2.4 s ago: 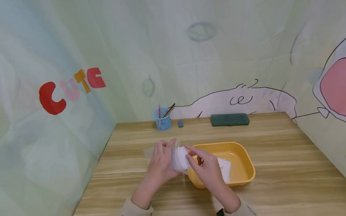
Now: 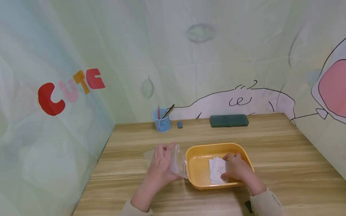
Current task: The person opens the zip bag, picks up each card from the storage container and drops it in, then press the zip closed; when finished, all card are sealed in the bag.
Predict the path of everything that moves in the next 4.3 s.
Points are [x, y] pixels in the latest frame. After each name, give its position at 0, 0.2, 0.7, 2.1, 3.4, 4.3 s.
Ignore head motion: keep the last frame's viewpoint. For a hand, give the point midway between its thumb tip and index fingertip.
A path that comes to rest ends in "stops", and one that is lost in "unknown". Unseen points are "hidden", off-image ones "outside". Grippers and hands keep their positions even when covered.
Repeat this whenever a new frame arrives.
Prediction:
white card with drawing: [218, 170] [219, 170] [220, 169] [189, 157] [180, 160] hidden
right hand: [215, 167] [215, 166] [217, 156] [194, 154] [177, 160] [210, 165]

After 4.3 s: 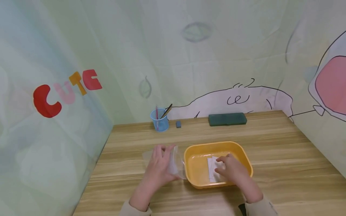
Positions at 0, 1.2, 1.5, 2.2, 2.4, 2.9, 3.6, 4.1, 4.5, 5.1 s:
white paper card: [217, 169] [217, 168] [217, 167] [193, 157] [191, 157] [188, 155] [178, 160] hidden hidden hidden
right hand: [208, 165] [213, 162] [214, 155] [200, 154] [198, 155] [196, 153] [177, 160] [190, 158] [209, 165] [210, 163]

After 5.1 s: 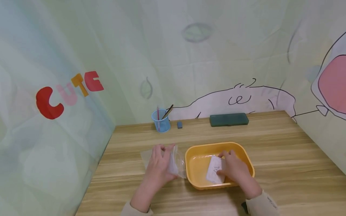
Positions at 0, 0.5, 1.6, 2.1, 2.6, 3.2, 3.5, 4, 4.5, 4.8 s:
clear plastic zip bag: [164, 162] [165, 162] [164, 160] [164, 159] [166, 160] [174, 155] [183, 149] [202, 171] [205, 165] [203, 171]
white card with drawing: [216, 170] [218, 165] [188, 157] [180, 160] [174, 163] hidden hidden hidden hidden hidden
left hand: [171, 159] [170, 158] [170, 157] [170, 157] [173, 158] [176, 151] [178, 147] [186, 151] [196, 152] [196, 152]
right hand: [211, 164] [214, 154] [196, 154] [187, 158] [175, 162] [179, 161] [189, 154] [204, 151] [200, 152] [199, 152]

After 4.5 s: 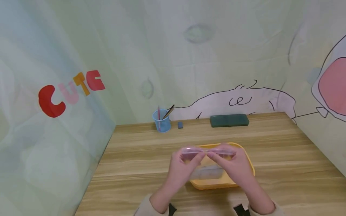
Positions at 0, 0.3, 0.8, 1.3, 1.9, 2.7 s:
clear plastic zip bag: [206, 164] [204, 170] [205, 167] [197, 167] [187, 167] [157, 167]
left hand: [198, 152] [198, 152] [188, 153] [174, 152] [162, 149] [140, 141]
right hand: [202, 151] [201, 152] [208, 153] [209, 156] [198, 153] [169, 182]

